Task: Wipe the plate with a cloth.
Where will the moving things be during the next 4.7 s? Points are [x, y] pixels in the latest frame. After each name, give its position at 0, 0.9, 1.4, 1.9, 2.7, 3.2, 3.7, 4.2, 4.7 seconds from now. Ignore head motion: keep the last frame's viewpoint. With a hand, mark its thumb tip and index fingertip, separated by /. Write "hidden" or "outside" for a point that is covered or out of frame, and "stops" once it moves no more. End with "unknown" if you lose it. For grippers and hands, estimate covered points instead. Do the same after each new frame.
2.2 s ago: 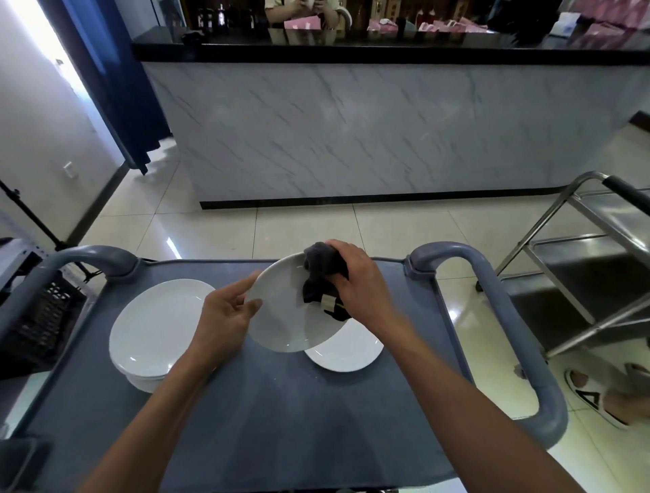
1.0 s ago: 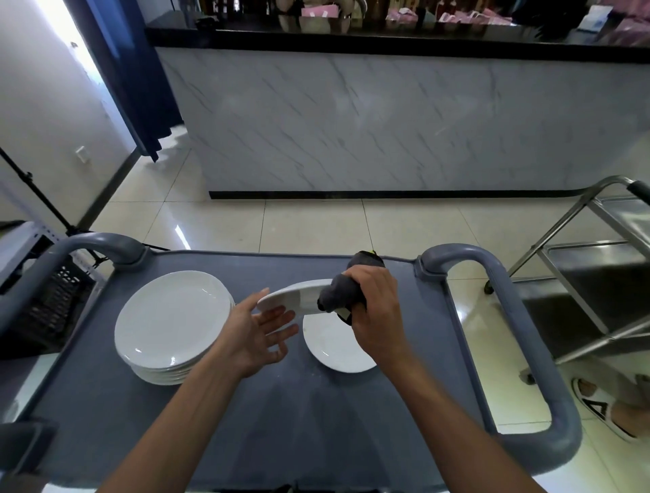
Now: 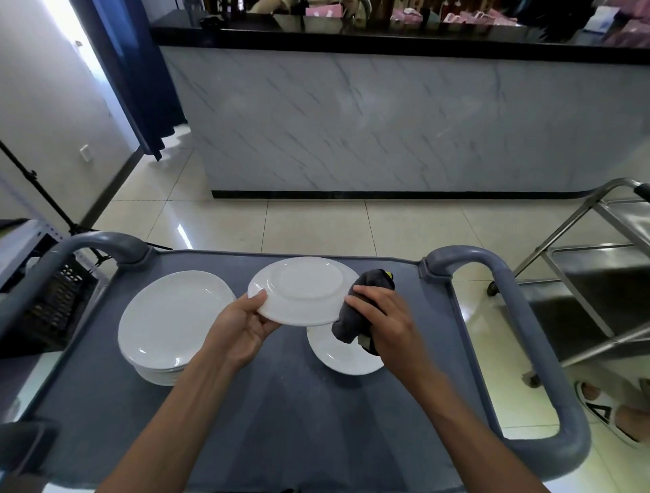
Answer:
white round plate: [304, 291] [315, 302] [324, 309] [325, 308] [315, 301] [300, 280] [297, 265] [297, 261] [311, 286]
dark gray cloth with yellow trim: [361, 307] [317, 293] [325, 302] [330, 280] [336, 260] [339, 272] [310, 291] [346, 280] [349, 249]
left hand: [267, 294]/[277, 287] [288, 299]/[297, 291] [294, 305]/[303, 297] [300, 304]/[307, 292] [281, 305]/[289, 292] [263, 290]/[270, 279] [260, 273]/[269, 264] [253, 269]/[259, 257] [267, 283]/[277, 268]
right hand: [368, 318]/[353, 293] [328, 301]/[320, 276] [327, 316]/[325, 284] [334, 290]/[329, 260] [342, 260]/[335, 239] [343, 278]/[342, 250] [305, 304]/[296, 274] [352, 291]/[349, 259] [357, 252]/[347, 227]

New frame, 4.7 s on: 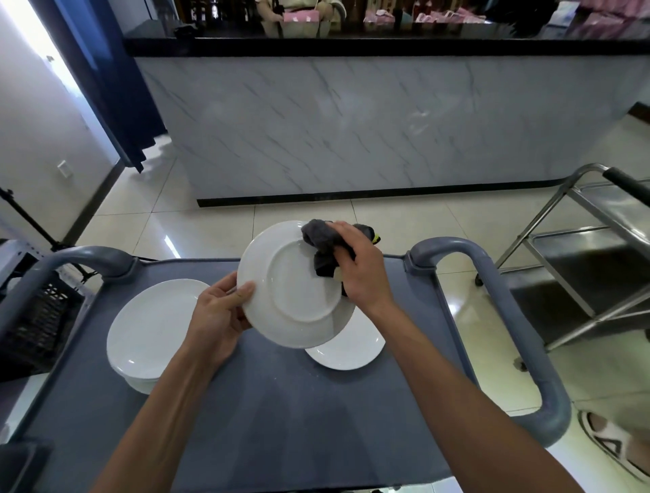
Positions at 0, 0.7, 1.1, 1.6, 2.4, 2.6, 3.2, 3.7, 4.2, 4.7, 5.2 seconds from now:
white round plate: [297, 285] [299, 299] [307, 306] [303, 301] [281, 269] [283, 271] [290, 280] [336, 287] [344, 306] [339, 323] [339, 328]
dark gray cloth with yellow trim: [331, 246] [300, 274] [314, 278] [314, 253] [325, 280] [324, 288] [344, 312] [386, 325] [414, 333] [406, 333] [396, 337]
left hand: [253, 284]/[262, 269] [265, 291]/[273, 277] [280, 291]/[290, 278] [267, 293]/[274, 279] [244, 277]/[249, 264] [246, 279]/[251, 265] [260, 282]/[263, 269] [316, 294]/[320, 300] [328, 329]/[346, 326] [327, 372]/[344, 359] [325, 381]/[342, 367]
right hand: [340, 248]/[328, 225] [299, 287]/[280, 266] [317, 283]/[301, 262] [319, 252]/[306, 232] [317, 284]/[326, 255] [321, 296]/[321, 268] [352, 322]/[340, 297] [391, 337]/[387, 312] [417, 339]/[414, 315] [409, 339]/[406, 315] [399, 343]/[395, 320]

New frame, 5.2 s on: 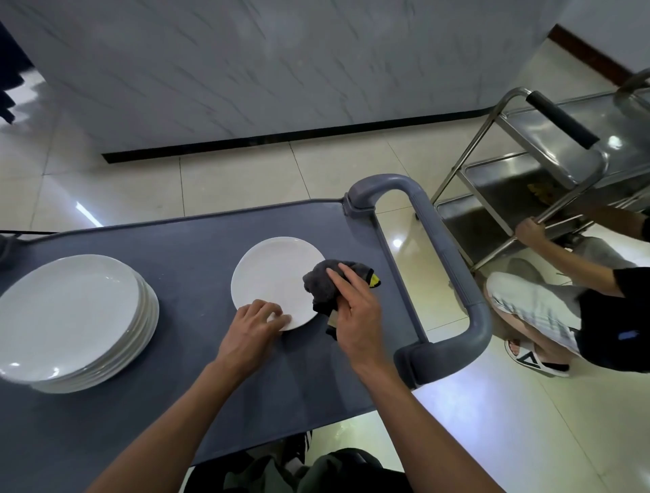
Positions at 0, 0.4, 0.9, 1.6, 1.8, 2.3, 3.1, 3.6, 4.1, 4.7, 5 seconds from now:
dark gray cloth with yellow trim: [335, 287] [308, 282] [163, 282] [32, 318] [27, 324] [35, 322] [40, 319] [43, 317] [35, 313] [30, 322] [27, 318]
left hand: [269, 339]/[285, 323] [257, 331]/[266, 317] [91, 335]/[97, 316] outside outside outside outside outside outside outside/[2, 331] outside/[3, 314]
right hand: [338, 292]/[333, 270] [315, 290]/[304, 267] [184, 289]/[152, 265] [39, 318]/[12, 307] [22, 333]/[22, 310] [25, 353]/[9, 320] [35, 345]/[15, 319] [38, 342]/[14, 315] [31, 336]/[4, 309] [29, 345]/[4, 317] [27, 344]/[2, 313]

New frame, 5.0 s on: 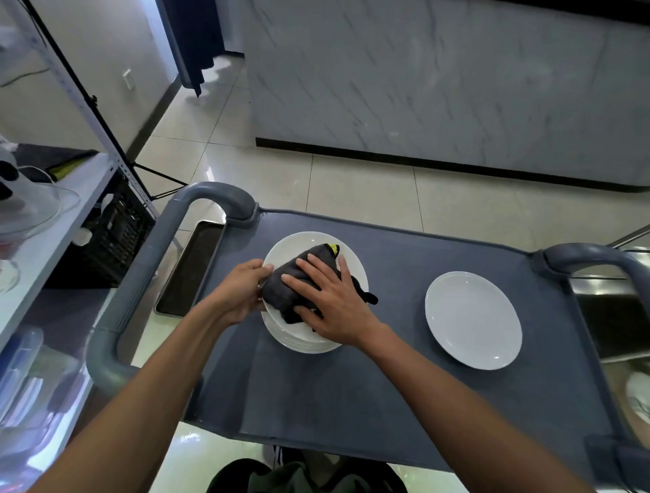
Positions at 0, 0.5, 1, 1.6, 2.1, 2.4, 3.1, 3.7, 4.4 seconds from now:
white round plate: [315, 287] [335, 286] [396, 272] [412, 254] [437, 255] [458, 275] [502, 298] [509, 305] [484, 273]
dark gray cloth with yellow trim: [303, 283] [325, 277] [392, 243] [431, 266] [448, 297] [479, 286] [501, 256] [498, 242] [496, 282]
left hand: [273, 268]/[280, 272] [289, 266]/[307, 271] [348, 259]/[363, 253] [368, 265]/[376, 251] [387, 263]/[397, 252] [406, 274]/[418, 263] [455, 295]/[462, 274] [457, 297]/[469, 275] [434, 274]/[438, 261]
right hand: [298, 303]/[288, 273] [324, 290]/[317, 264] [388, 250]/[378, 220] [431, 280]/[421, 249] [452, 315]/[437, 284] [484, 304]/[472, 272] [493, 266]/[492, 232] [493, 248]/[488, 216] [495, 298]/[491, 266]

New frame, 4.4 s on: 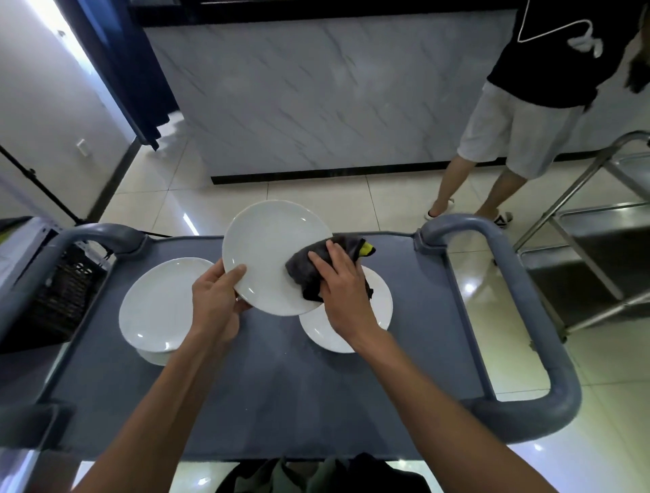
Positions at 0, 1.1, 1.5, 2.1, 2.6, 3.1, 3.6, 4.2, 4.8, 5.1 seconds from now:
white round plate: [279, 257] [286, 266] [303, 292] [282, 293] [283, 295] [289, 294] [282, 300] [278, 289] [268, 272] [282, 268]
dark gray cloth with yellow trim: [324, 265] [337, 254] [330, 237] [313, 258] [318, 271] [332, 272] [320, 283] [329, 286] [339, 305] [312, 290]
left hand: [245, 267]/[247, 254] [248, 274]/[253, 261] [264, 287]/[270, 268] [248, 284]/[260, 263] [252, 282]/[263, 268] [232, 292]/[247, 318] [250, 296]/[270, 305] [244, 294]/[257, 290] [236, 281]/[247, 273] [256, 285]/[265, 279]
right hand: [328, 280]/[315, 251] [339, 268]/[322, 239] [330, 246]/[314, 216] [328, 266]/[311, 222] [337, 276]/[320, 245] [351, 284]/[336, 257] [336, 294]/[317, 270] [338, 299]/[320, 279] [352, 298]/[334, 267] [325, 292]/[314, 257]

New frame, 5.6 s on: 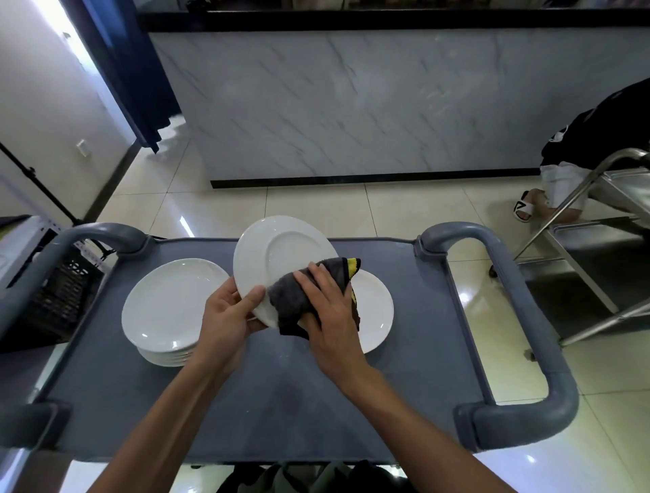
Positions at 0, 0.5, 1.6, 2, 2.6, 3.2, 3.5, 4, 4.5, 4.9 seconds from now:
white round plate: [287, 273] [301, 278] [279, 254] [277, 242] [277, 247] [292, 278] [290, 282] [289, 274] [297, 276] [321, 270]
dark gray cloth with yellow trim: [310, 295] [309, 257] [324, 255] [294, 276] [342, 245] [299, 234] [296, 237] [315, 246] [329, 287] [363, 306]
left hand: [261, 287]/[265, 275] [283, 292]/[286, 269] [247, 275]/[252, 261] [243, 256]/[248, 243] [236, 266]/[246, 249] [264, 281]/[271, 258] [262, 284]/[269, 264] [257, 282]/[264, 267] [271, 276]/[277, 267] [303, 275]/[305, 275]
right hand: [309, 307]/[301, 268] [304, 262]/[296, 220] [327, 261]/[316, 225] [288, 291]/[273, 259] [348, 243]/[335, 208] [288, 241]/[270, 212] [289, 243]/[269, 215] [321, 255]/[309, 222] [343, 298]/[329, 268] [377, 310]/[363, 283]

